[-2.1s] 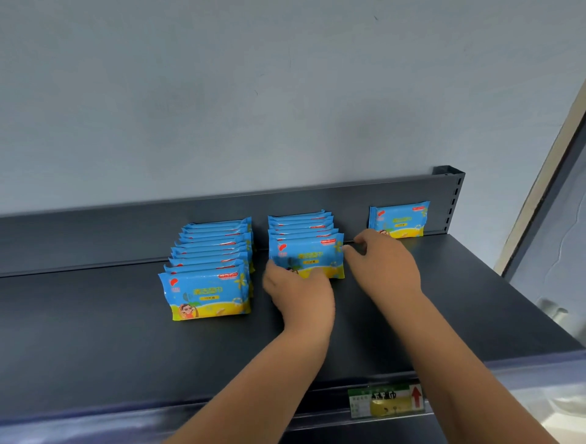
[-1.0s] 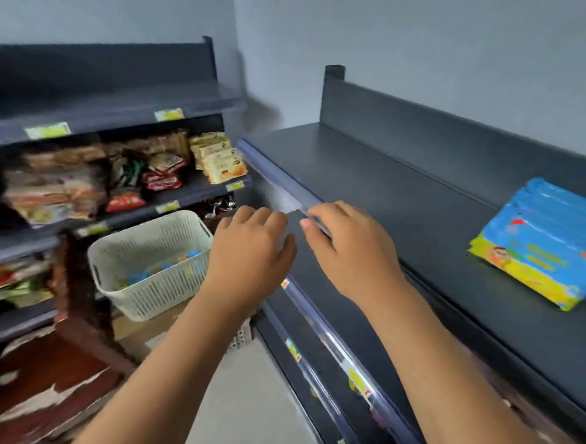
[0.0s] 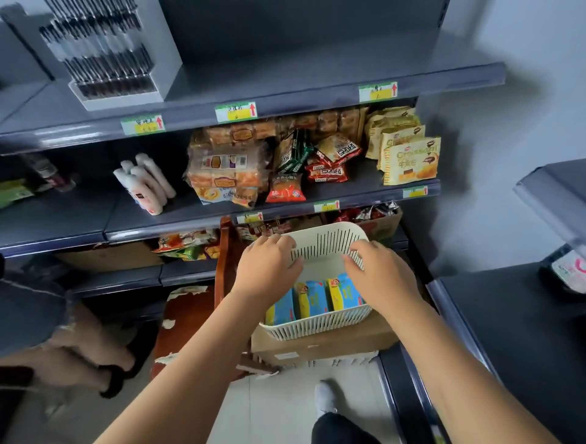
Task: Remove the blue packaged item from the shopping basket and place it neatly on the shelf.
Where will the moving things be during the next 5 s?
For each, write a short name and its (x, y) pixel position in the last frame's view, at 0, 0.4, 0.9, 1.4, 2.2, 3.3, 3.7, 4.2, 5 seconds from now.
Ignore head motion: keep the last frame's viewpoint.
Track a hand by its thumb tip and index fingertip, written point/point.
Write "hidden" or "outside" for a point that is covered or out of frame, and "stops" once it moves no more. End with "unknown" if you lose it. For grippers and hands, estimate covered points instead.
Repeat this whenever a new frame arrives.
blue and yellow wipes pack: (281, 308) (281, 308) (285, 299) (284, 269) (276, 198) hidden hidden hidden hidden
blue and yellow wipes pack: (345, 292) (345, 292) (338, 290) (335, 273) (347, 198) hidden hidden hidden hidden
left hand: (301, 255)/(292, 246) (293, 270)/(294, 263) (285, 301)/(281, 286) (274, 268)/(267, 268) (266, 194)/(266, 188) unknown
right hand: (346, 254)/(351, 250) (336, 266)/(345, 270) (353, 292)/(353, 294) (343, 272)/(343, 266) (369, 196)/(370, 171) unknown

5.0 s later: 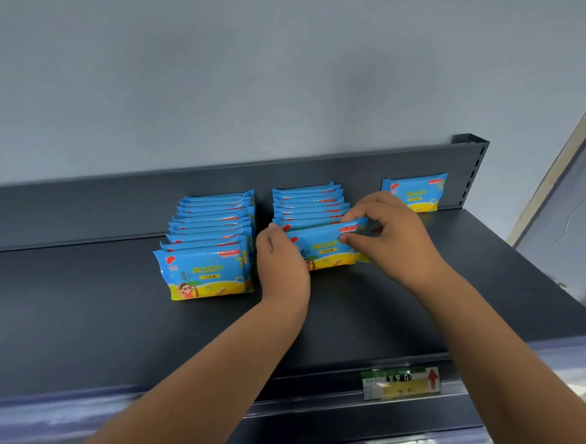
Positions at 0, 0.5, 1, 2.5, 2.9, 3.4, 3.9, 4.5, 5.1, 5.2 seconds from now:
blue and yellow wipes pack: (298, 226) (310, 225) (310, 225) hidden hidden hidden hidden hidden hidden hidden
left hand: (272, 225)/(287, 222) (304, 239)/(295, 223) (310, 260)/(298, 227) outside outside outside outside outside outside outside
right hand: (343, 240)/(344, 221) (338, 241)/(345, 219) (348, 239)/(354, 216) outside outside outside outside outside outside outside

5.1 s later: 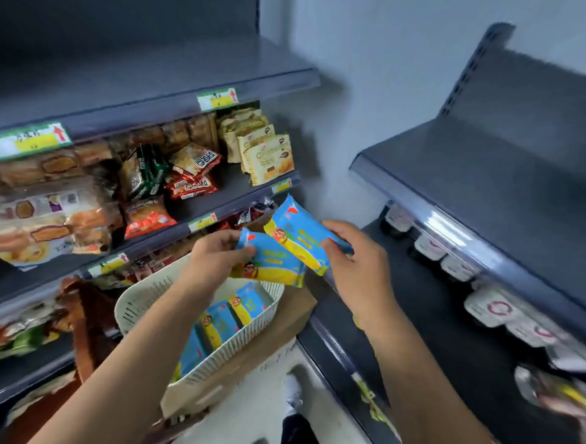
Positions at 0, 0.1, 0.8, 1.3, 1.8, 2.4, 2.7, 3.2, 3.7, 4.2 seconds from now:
blue and yellow wipes pack: (270, 261) (303, 271) outside hidden hidden hidden hidden hidden hidden hidden
blue and yellow wipes pack: (302, 234) (337, 243) outside hidden hidden hidden outside outside hidden hidden
left hand: (255, 251)/(254, 247) (284, 257)/(284, 253) outside outside outside outside outside outside unknown
right hand: (329, 243)/(323, 227) (364, 256)/(359, 236) outside unknown

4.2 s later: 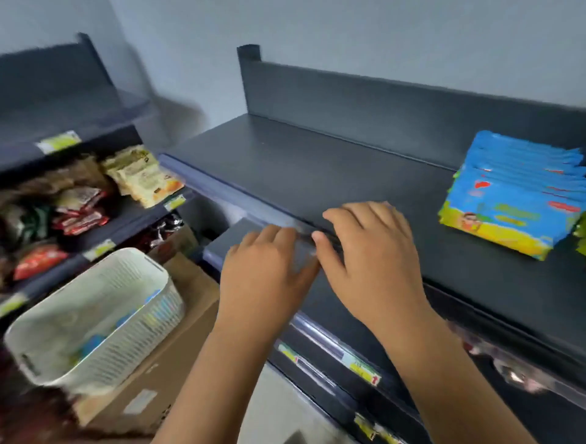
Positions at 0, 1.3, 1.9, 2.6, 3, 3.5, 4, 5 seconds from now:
blue and yellow wipes pack: hidden (70, 349) (87, 363) (32, 279) outside (111, 207) (423, 332) outside
blue and yellow wipes pack: hidden (93, 321) (109, 340) (62, 245) (21, 186) (104, 172) (540, 368) hidden
left hand: (317, 254)/(296, 249) (63, 328)/(59, 324) (67, 362)/(67, 356) (21, 289)/(14, 285) outside (100, 211)/(102, 200) (374, 312)/(386, 300) outside
right hand: (325, 230)/(335, 223) (93, 300)/(105, 298) (117, 341)/(130, 331) (88, 250)/(76, 245) (69, 193)/(53, 176) (157, 187)/(138, 163) outside unknown

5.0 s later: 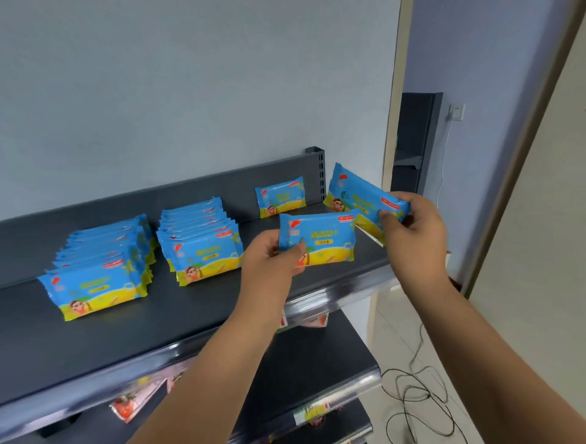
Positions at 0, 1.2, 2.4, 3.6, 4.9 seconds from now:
blue and yellow wipes pack: (319, 238) (277, 197) (281, 184) hidden hidden
blue and yellow wipes pack: (364, 203) (316, 196) (293, 196) (280, 203) (280, 203)
left hand: (302, 245)/(297, 238) (270, 204)/(259, 203) (259, 194)/(250, 202) (174, 335)/(137, 331) unknown
right hand: (385, 209)/(390, 193) (328, 189)/(322, 180) (310, 181)/(320, 183) (193, 313)/(186, 293) outside

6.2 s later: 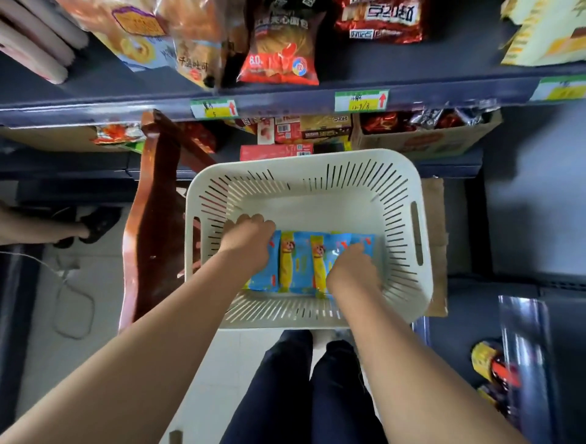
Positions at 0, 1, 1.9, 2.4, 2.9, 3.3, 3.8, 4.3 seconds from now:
blue and yellow wipes pack: (264, 267) (215, 242) hidden hidden hidden hidden hidden hidden
blue and yellow wipes pack: (331, 259) (390, 337) hidden hidden hidden hidden hidden hidden
left hand: (259, 244)/(266, 234) (167, 220)/(175, 187) unknown
right hand: (340, 274)/(358, 252) (467, 365)/(489, 336) unknown

